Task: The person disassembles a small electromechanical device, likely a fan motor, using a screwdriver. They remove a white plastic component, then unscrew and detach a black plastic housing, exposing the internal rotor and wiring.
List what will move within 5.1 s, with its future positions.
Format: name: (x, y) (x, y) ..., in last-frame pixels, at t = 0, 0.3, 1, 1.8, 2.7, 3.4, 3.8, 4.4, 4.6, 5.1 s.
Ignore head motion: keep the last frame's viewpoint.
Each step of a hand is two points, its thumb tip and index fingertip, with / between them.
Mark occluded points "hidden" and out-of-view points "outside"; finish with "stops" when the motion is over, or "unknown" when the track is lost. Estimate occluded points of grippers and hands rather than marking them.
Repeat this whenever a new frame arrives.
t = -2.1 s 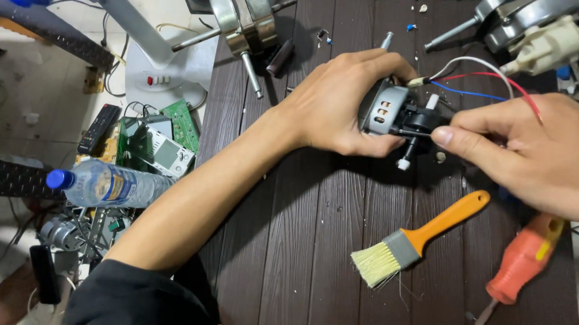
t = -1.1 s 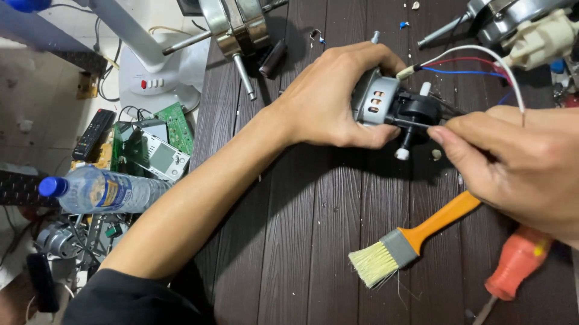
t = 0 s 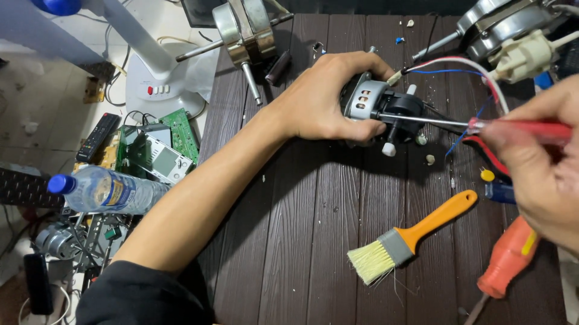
grey fan motor with black gearbox: (378, 105) (377, 106) (379, 111) (382, 110) (385, 116) (380, 112) (374, 105) (357, 98) (361, 94) (367, 98)
screwdriver with translucent red handle: (479, 126) (469, 141) (477, 151) (480, 145) (442, 145) (436, 153) (466, 158) (459, 144) (451, 131) (481, 116)
left hand: (378, 126)/(392, 84) (376, 129)/(391, 86) (376, 135)/(392, 88) (379, 135)/(394, 88) (381, 142)/(395, 93) (391, 150)/(399, 89) (375, 142)/(388, 76) (356, 127)/(383, 58) (362, 117)/(379, 55) (390, 129)/(379, 57)
right hand: (492, 121)/(512, 120) (478, 139)/(491, 136) (455, 153)/(485, 129) (460, 147)/(478, 145) (463, 141)/(452, 135) (398, 136)/(398, 128) (420, 167)/(419, 159) (445, 156)/(442, 144) (451, 145)/(450, 128) (493, 130)/(481, 101)

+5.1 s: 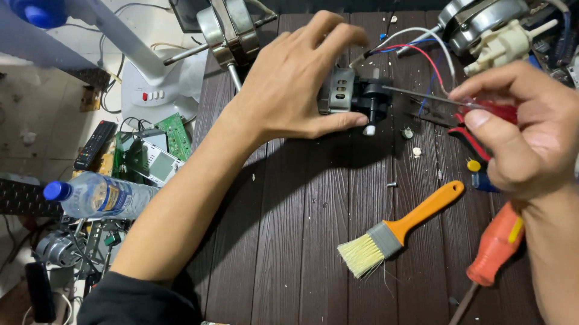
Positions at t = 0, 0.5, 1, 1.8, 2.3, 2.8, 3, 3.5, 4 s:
grey fan motor with black gearbox: (348, 93) (347, 88) (349, 74) (350, 82) (349, 81) (352, 91) (351, 101) (353, 93) (346, 91)
screwdriver with translucent red handle: (461, 106) (450, 101) (453, 111) (472, 83) (439, 93) (423, 123) (412, 131) (412, 125) (500, 92)
left hand: (373, 122)/(358, 52) (344, 125)/(358, 64) (351, 108)/(365, 33) (343, 111)/(373, 50) (340, 113)/(368, 67) (343, 130)/(370, 79) (347, 118)/(369, 82) (347, 106)/(369, 77) (342, 100)/(362, 77)
right hand: (473, 119)/(462, 91) (448, 107)/(443, 101) (434, 101)/(448, 106) (437, 92)/(460, 82) (447, 105)/(464, 95) (428, 122)/(431, 150) (418, 131)/(430, 151) (435, 135)/(415, 96) (508, 42)/(508, 57)

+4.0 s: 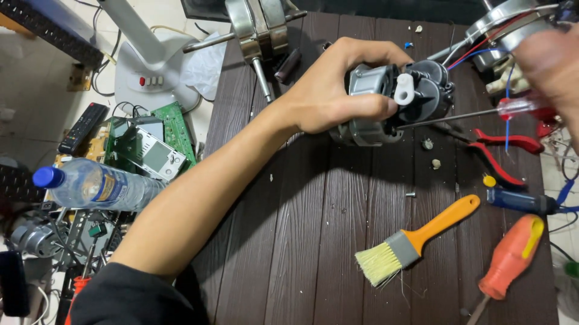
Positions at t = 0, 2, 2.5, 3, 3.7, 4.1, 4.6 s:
screwdriver with translucent red handle: (505, 110) (503, 121) (505, 110) (507, 101) (513, 108) (514, 106) (507, 126)
right hand: (518, 63)/(515, 77) (514, 107)/(508, 94) unknown

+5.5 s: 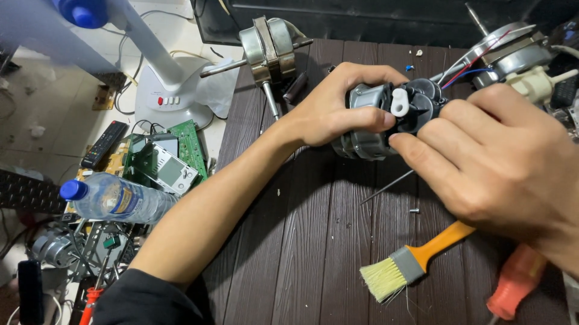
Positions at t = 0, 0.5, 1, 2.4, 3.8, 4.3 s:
right hand: (398, 130)/(409, 140) (399, 128)/(419, 141) (400, 130)/(407, 137) (402, 147)/(401, 137) (406, 148)/(402, 136) (407, 139)/(406, 141)

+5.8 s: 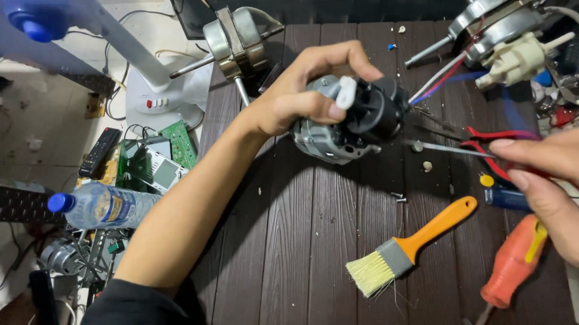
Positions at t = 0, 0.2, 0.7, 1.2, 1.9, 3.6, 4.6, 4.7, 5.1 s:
screwdriver with translucent red handle: (490, 156) (494, 147) (490, 136) (492, 135) (490, 120) (440, 133) (498, 101) (496, 99) (494, 99)
left hand: (337, 114)/(372, 84) (345, 113)/(376, 88) (347, 114)/(373, 89) (347, 113)/(373, 90) (348, 114)/(372, 91) (347, 120)/(365, 93) (347, 116)/(365, 91) stops
right hand: (525, 174)/(500, 149) (513, 164)/(492, 133) (502, 148)/(481, 121) (503, 144)/(485, 119) (489, 120)/(477, 99) (473, 142)/(448, 115) (488, 115)/(490, 75) (469, 118)/(486, 65) (485, 105)/(504, 79)

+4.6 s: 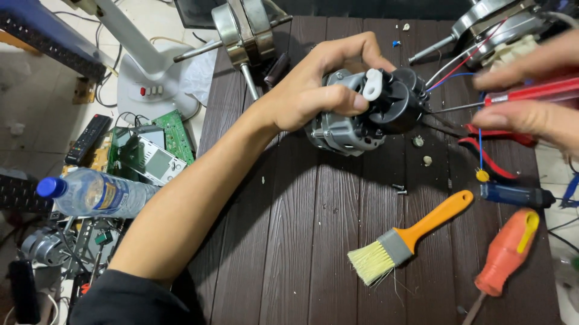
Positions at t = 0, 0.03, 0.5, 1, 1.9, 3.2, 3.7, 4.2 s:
screwdriver with translucent red handle: (498, 100) (496, 97) (496, 96) (484, 113) (490, 102) (476, 107) (474, 118) (481, 108)
left hand: (361, 104)/(378, 81) (360, 104)/(379, 82) (362, 104)/(379, 81) (361, 104)/(391, 74) (363, 104)/(399, 80) stops
right hand: (487, 113)/(490, 74) (470, 115)/(487, 65) (487, 102)/(506, 78) (497, 107)/(504, 103) (477, 117)/(484, 85) (480, 107)/(500, 88) (482, 123)/(478, 107) (498, 119)/(475, 101)

